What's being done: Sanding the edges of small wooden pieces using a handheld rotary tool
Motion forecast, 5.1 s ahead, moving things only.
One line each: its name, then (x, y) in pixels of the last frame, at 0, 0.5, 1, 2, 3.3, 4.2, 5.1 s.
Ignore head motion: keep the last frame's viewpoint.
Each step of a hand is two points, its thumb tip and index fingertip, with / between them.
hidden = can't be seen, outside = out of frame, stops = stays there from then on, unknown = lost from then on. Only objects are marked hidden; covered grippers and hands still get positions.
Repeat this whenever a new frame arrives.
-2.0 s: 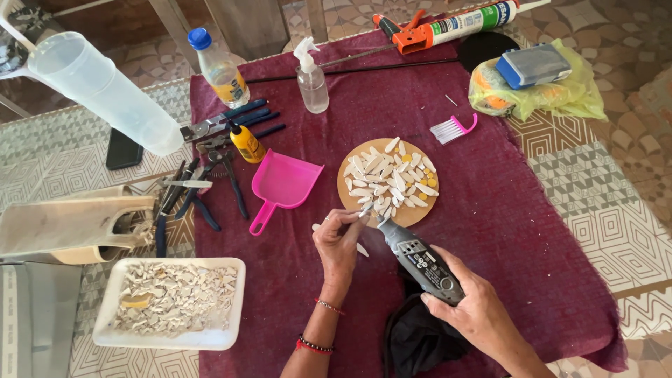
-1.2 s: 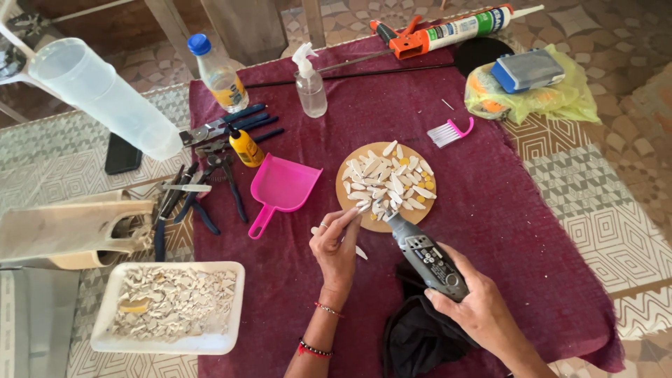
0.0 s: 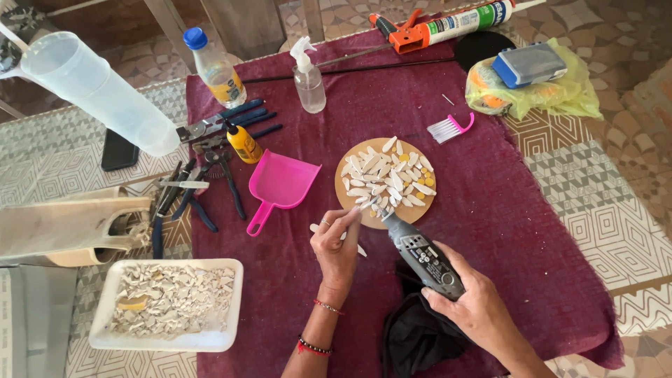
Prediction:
left hand: (357, 215)/(361, 213) (357, 216)/(362, 216) (359, 217)/(362, 216) (357, 216)/(346, 215) (360, 217)/(346, 221) (362, 220)/(339, 223) (363, 221)/(341, 224)

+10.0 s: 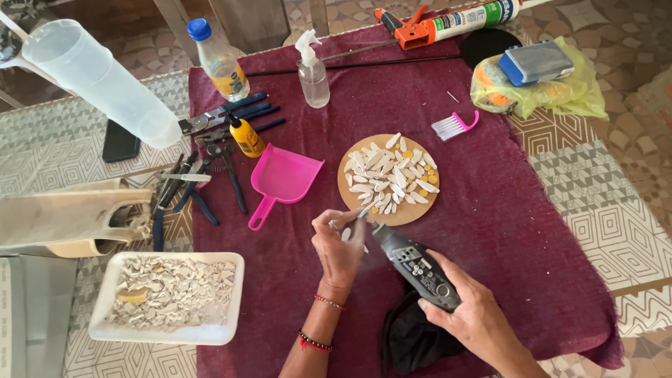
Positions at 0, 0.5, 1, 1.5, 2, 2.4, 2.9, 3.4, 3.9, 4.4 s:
gray handheld rotary tool: (418, 269) (417, 268) (441, 248) (438, 251) (432, 252) (433, 256) (431, 257) (440, 255) (438, 254) (435, 257)
small white petal-shaped wooden piece: (366, 210) (365, 211) (368, 205) (366, 205) (368, 205) (366, 205) (365, 204) (354, 203) stops
left hand: (364, 216)/(339, 218) (363, 217)/(341, 219) (366, 213)/(355, 199) (364, 213)/(359, 212) (366, 213)/(362, 210) (364, 212)/(360, 209) (363, 211)/(359, 209) (354, 209)/(347, 207) (351, 204)/(333, 192) (357, 206)/(359, 201)
right hand: (422, 304)/(428, 252) (422, 304)/(428, 252) (441, 284)/(451, 236) (438, 286)/(447, 238) (433, 288)/(440, 241) (434, 292)/(441, 244) (433, 292)/(440, 245) (440, 289)/(449, 242) (438, 289)/(446, 243) (435, 291)/(443, 243)

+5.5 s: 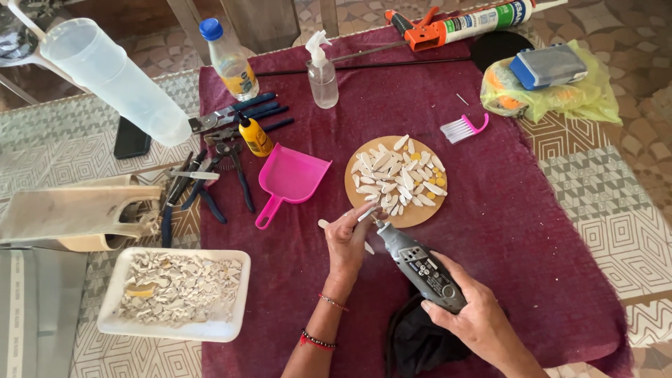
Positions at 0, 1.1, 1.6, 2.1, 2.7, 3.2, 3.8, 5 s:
gray handheld rotary tool: (422, 268) (424, 268) (435, 262) (433, 261) (432, 262) (436, 258) (447, 252) (439, 254)
small white petal-shaped wooden piece: (366, 214) (367, 213) (367, 210) (369, 210) (373, 208) (354, 219) (333, 232) (337, 223)
small white petal-shaped wooden piece: (323, 224) (323, 224) (323, 224) (323, 224) (323, 224) (323, 224) hidden (323, 238)
left hand: (378, 214)/(377, 203) (375, 214)/(376, 202) (367, 219)/(362, 228) (369, 219)/(365, 227) (369, 220)/(366, 227) (368, 217)/(364, 222) (334, 222)/(342, 211) (318, 231)/(329, 227)
right hand: (426, 304)/(432, 254) (427, 305)/(431, 254) (436, 299)/(445, 249) (433, 298)/(441, 249) (433, 299)/(441, 250) (437, 294)/(445, 246) (447, 288)/(451, 247) (442, 291)/(445, 250)

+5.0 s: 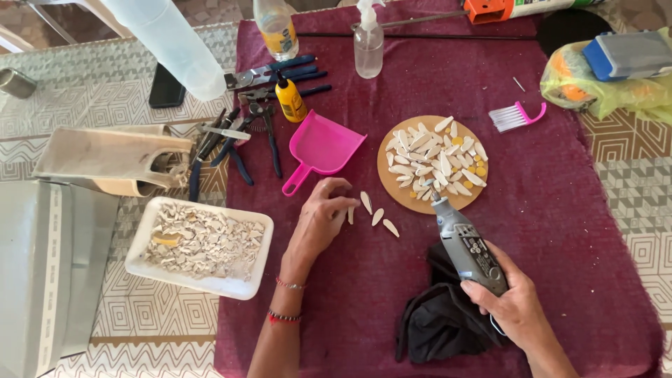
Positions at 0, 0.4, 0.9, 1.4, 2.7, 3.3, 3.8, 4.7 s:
gray handheld rotary tool: (468, 248) (466, 250) (466, 251) (471, 246) (447, 259) stops
small white petal-shaped wooden piece: (351, 215) (349, 207) (351, 206) (377, 193) (394, 203) stops
left hand: (346, 207)/(358, 205) (354, 221)/(350, 215) (364, 219)/(344, 221) (377, 199)/(367, 202) (390, 211)/(391, 207) stops
right hand: (466, 286)/(475, 245) (464, 287)/(472, 247) (465, 287)/(473, 247) (464, 281)/(484, 237) (448, 294)/(463, 243) stops

